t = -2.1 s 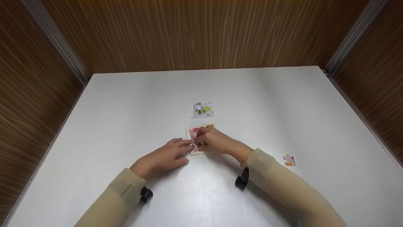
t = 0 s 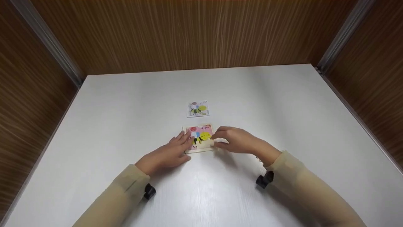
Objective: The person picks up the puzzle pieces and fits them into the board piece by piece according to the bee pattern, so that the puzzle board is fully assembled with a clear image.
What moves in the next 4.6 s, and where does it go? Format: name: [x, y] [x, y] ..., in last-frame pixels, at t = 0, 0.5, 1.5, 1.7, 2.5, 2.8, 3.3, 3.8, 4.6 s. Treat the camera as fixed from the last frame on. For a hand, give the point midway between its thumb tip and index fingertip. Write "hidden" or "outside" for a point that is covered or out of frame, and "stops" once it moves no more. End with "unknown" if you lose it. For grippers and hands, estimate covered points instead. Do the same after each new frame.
puzzle piece with bee stripes and legs: hidden [264, 157] [263, 157] [263, 157] [262, 157] [257, 155] [246, 150] [234, 146] [215, 145]
right hand: [217, 142] [253, 142] [269, 158] [270, 159] [270, 158] [265, 155] [252, 149] [241, 145] [222, 144]

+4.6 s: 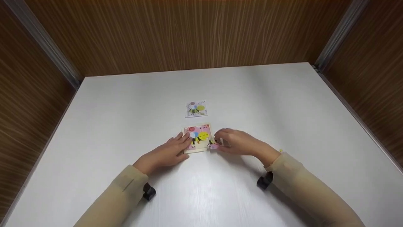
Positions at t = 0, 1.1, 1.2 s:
puzzle piece with bee stripes and legs: [213, 144] [197, 143] [197, 143]
right hand: [221, 143] [205, 141] [205, 141]

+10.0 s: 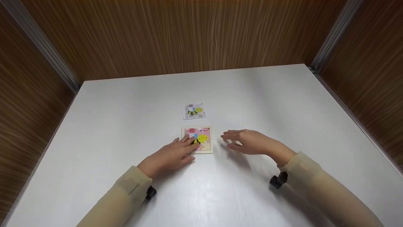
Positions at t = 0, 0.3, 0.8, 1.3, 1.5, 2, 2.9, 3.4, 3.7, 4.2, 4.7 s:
pink puzzle piece with orange patch: [281, 155] [281, 155] [281, 155] [281, 155] [281, 155] [281, 156] [282, 155] [272, 151] [265, 147] [250, 142] [234, 139]
right hand: [228, 141] [243, 140] [263, 139] [281, 146] [285, 150] [287, 156] [286, 157] [278, 153] [271, 148] [256, 143] [240, 140]

